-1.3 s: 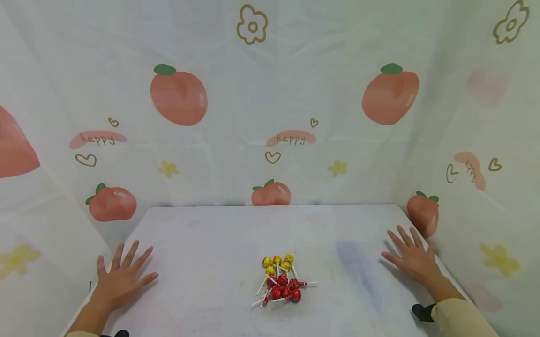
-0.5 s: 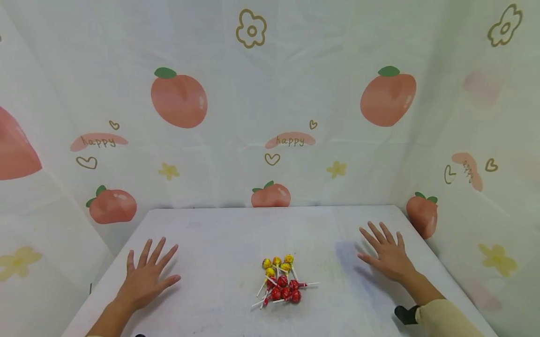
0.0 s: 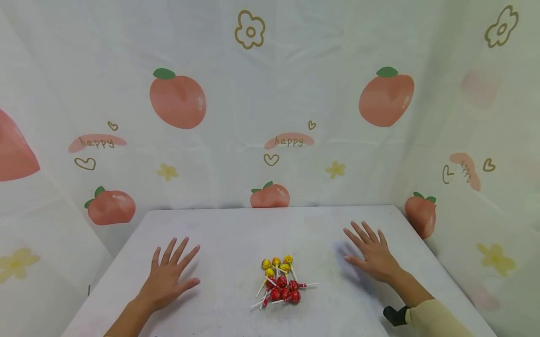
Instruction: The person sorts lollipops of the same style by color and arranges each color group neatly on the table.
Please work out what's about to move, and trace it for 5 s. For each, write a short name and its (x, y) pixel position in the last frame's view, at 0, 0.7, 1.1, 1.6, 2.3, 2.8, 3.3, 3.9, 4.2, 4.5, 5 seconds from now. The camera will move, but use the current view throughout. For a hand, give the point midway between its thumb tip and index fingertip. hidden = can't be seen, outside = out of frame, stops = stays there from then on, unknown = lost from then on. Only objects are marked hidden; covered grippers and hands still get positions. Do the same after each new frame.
yellow lollipop: (266, 266) (266, 266) (266, 266) (266, 266) (266, 266) (266, 266) (267, 265) (262, 264) (257, 260) (252, 254) (242, 244)
left hand: (195, 266) (219, 270) (230, 267) (244, 253) (254, 249) (263, 259) (265, 264) (261, 263) (255, 260) (249, 253) (241, 243)
right hand: (343, 246) (320, 252) (308, 249) (290, 244) (274, 250) (269, 258) (270, 263) stops

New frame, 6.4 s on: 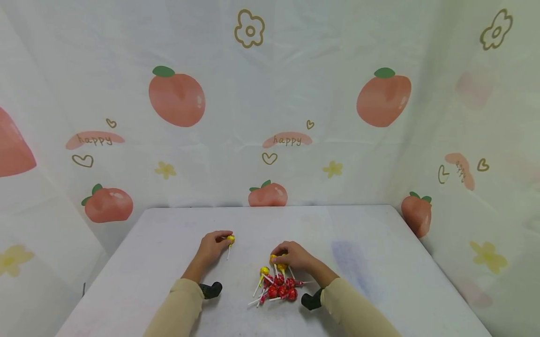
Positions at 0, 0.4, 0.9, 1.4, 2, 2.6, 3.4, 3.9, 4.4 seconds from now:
yellow lollipop: (273, 260) (273, 260) (273, 261) (273, 257) (261, 238) (246, 239) (240, 241) stops
right hand: (269, 261) (269, 261) (269, 263) (269, 258) (257, 239) (241, 240) (235, 242) stops

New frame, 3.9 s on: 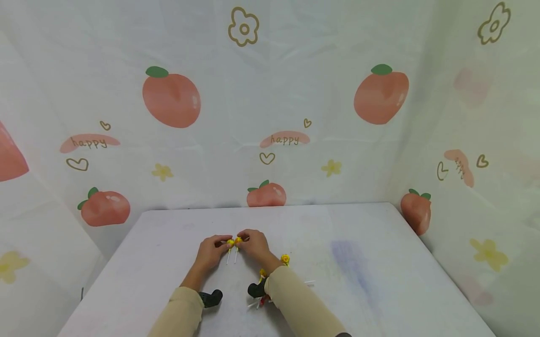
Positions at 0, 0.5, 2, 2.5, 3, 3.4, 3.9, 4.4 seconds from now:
right hand: (234, 242) (234, 242) (235, 242) (234, 242) (238, 239) (238, 235) (254, 235) (275, 254)

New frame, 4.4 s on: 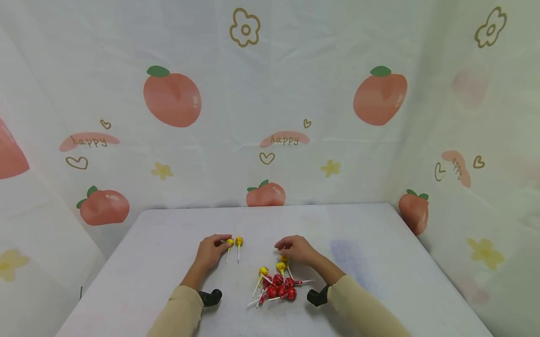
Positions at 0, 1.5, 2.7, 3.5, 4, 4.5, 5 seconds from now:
yellow lollipop: (284, 259) (283, 250) (267, 228) (249, 241) stops
right hand: (274, 253) (278, 250) (262, 228) (246, 241) stops

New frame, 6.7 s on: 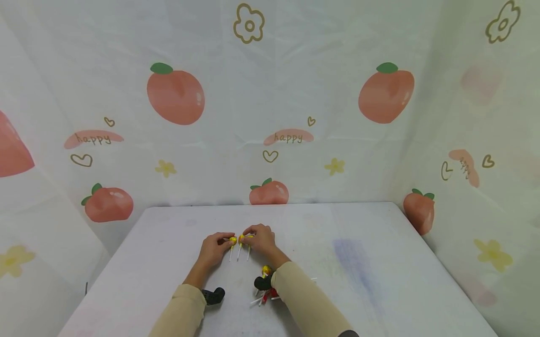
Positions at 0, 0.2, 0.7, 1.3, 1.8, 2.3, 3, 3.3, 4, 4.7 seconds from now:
yellow lollipop: (284, 265) (284, 265) (284, 265) (284, 265) (284, 265) (284, 266) (283, 261) (281, 254) (272, 238) (261, 238)
right hand: (239, 239) (239, 237) (247, 222) (265, 229) (275, 252) (279, 267) (279, 263) (277, 255) (268, 239) (259, 238)

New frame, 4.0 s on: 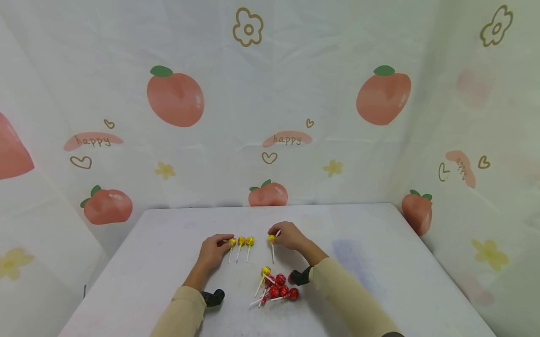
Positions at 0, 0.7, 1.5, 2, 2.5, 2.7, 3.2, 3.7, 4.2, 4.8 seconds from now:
yellow lollipop: (271, 240) (261, 240) stops
right hand: (267, 240) (258, 240) (256, 242) (256, 242) (256, 241) (255, 241) (256, 241) (256, 241) (257, 239) (261, 246)

